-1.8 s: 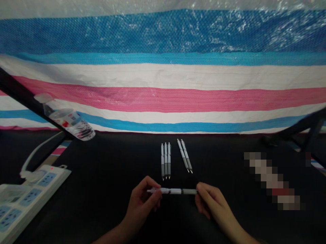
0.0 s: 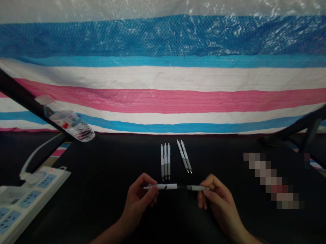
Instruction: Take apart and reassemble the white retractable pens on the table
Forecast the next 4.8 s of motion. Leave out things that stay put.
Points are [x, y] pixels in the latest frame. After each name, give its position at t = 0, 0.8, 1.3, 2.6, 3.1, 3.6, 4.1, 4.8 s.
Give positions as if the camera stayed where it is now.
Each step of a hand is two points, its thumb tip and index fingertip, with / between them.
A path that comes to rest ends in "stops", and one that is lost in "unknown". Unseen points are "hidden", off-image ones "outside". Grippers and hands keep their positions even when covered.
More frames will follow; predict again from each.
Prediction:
white retractable pen with gray grip: [176, 187] [173, 191] [170, 190] [168, 191] [160, 189] [161, 189] [160, 186] [158, 172]
left hand: [157, 185]/[154, 188] [160, 189]/[156, 191] [156, 188]/[155, 191] [164, 189]/[164, 188] [163, 179]/[157, 165] [161, 176]/[154, 165] [160, 175]/[152, 162] [159, 162]/[153, 148]
right hand: [203, 187]/[202, 189] [193, 194]/[189, 192] [192, 194]/[188, 188] [186, 197]/[185, 215] [184, 202]/[177, 204] [183, 201]/[177, 204] [184, 199]/[177, 203] [184, 197]/[178, 203]

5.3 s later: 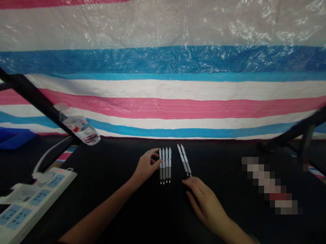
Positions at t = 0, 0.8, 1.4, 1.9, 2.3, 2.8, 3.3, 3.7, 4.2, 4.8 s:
white retractable pen with gray grip: [182, 160] [185, 175] [185, 192] [179, 199] [178, 200] [175, 195] [175, 194] [174, 193] [169, 185] [175, 193]
left hand: [162, 160]/[160, 150] [163, 184]/[164, 174] [169, 198]/[165, 177] [167, 198]/[161, 204] [167, 192]/[162, 202] [162, 192]/[159, 199] [161, 190]/[159, 198] [159, 189]/[157, 196] [152, 182]/[148, 189] [159, 190]/[156, 195]
right hand: [190, 192]/[180, 183] [187, 196]/[181, 196] [200, 185]/[201, 191] [188, 196]/[183, 202] [192, 206]/[185, 200] [194, 192]/[192, 206] [195, 193]/[193, 200] [193, 194]/[192, 197] [208, 189]/[207, 190] [192, 199]/[191, 197]

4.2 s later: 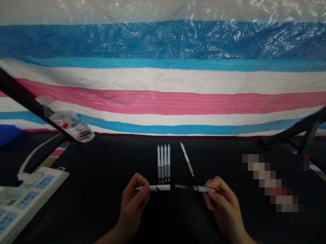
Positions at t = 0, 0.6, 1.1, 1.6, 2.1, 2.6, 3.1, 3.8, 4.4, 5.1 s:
white retractable pen with gray grip: [168, 187] [175, 195] [172, 196] [169, 196] [171, 197] [166, 189] [160, 188] [157, 184] [153, 163] [156, 164]
left hand: [149, 183]/[146, 189] [157, 191]/[155, 195] [156, 191]/[154, 196] [154, 190]/[153, 195] [156, 191]/[155, 194] [161, 182]/[163, 182] [161, 177]/[156, 163] [158, 173]/[151, 160] [156, 154]/[151, 142] [156, 182]/[158, 174]
right hand: [210, 189]/[209, 190] [193, 199]/[191, 197] [193, 200]/[186, 194] [189, 200]/[189, 203] [190, 200]/[195, 221] [181, 207]/[175, 216] [181, 206]/[174, 205] [180, 205]/[174, 206] [181, 203]/[174, 205] [190, 187]/[186, 174]

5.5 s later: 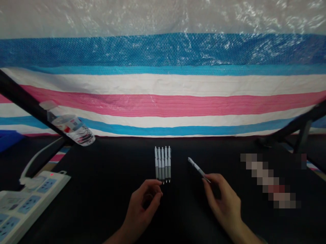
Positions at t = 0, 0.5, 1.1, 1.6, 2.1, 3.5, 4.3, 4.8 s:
white retractable pen with gray grip: [201, 171] [180, 198] [173, 202] [173, 197] [171, 197] [169, 198] stops
left hand: [159, 193]/[162, 185] [165, 206]/[164, 195] [162, 199]/[157, 203] [160, 196]/[157, 198] [158, 194]/[155, 196] [156, 197]/[153, 199] stops
right hand: [205, 183]/[203, 179] [196, 189]/[198, 194] [189, 202]/[183, 202] [202, 179]/[195, 170] [229, 159]/[238, 153] [190, 192]/[190, 213] [191, 204]/[191, 203] [187, 199]/[184, 199]

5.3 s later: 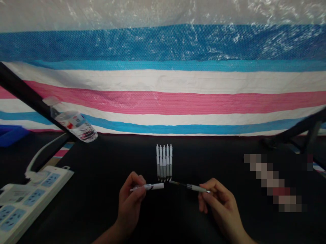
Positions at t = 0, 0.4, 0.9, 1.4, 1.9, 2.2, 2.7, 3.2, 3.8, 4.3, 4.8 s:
white retractable pen with gray grip: [162, 186] [163, 186] [171, 191] [170, 195] [168, 194] [168, 194] [170, 195] [161, 188] [160, 186] [158, 183] [154, 161]
left hand: [146, 184]/[142, 188] [146, 184]/[143, 189] [155, 188]/[152, 191] [157, 193]/[155, 195] [157, 191]/[155, 194] [157, 191]/[155, 192] [159, 192]/[157, 192] [158, 179]/[155, 164] [157, 174]/[152, 161] [154, 172]/[149, 159] [156, 154]/[154, 141]
right hand: [203, 191]/[201, 190] [202, 193]/[199, 191] [193, 196]/[190, 193] [189, 199]/[184, 195] [189, 197]/[188, 200] [188, 199]/[184, 194] [188, 197]/[194, 213] [177, 211]/[172, 207] [179, 207]/[173, 206] [180, 205]/[174, 206] [181, 197]/[175, 200]

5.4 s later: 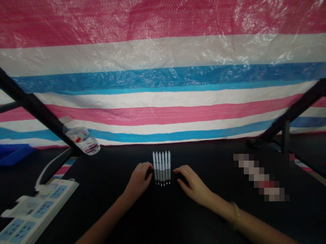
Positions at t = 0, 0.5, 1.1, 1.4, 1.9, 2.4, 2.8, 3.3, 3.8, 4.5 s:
white retractable pen with gray grip: [158, 169] [173, 165] [176, 165] stops
white retractable pen with gray grip: [155, 169] [171, 166] [173, 166] [171, 173] [172, 177] [173, 183] stops
white retractable pen with gray grip: [164, 169] [178, 165] [181, 164] stops
white retractable pen with gray grip: [166, 168] [182, 164] stops
white retractable pen with gray grip: [169, 168] [185, 163] stops
left hand: [151, 174]/[154, 172] [169, 176]/[172, 179] [168, 170]/[177, 167] [171, 178]/[174, 179] [177, 189]/[178, 190] [174, 175]/[175, 175] stops
right hand: [180, 180]/[173, 174] [193, 177]/[187, 174] [195, 173]/[190, 172] [190, 179]/[187, 180] [177, 189]/[173, 197] [176, 198]/[176, 209] [176, 202]/[172, 204] [176, 198]/[173, 204] [177, 195]/[173, 204] [176, 208]/[176, 209]

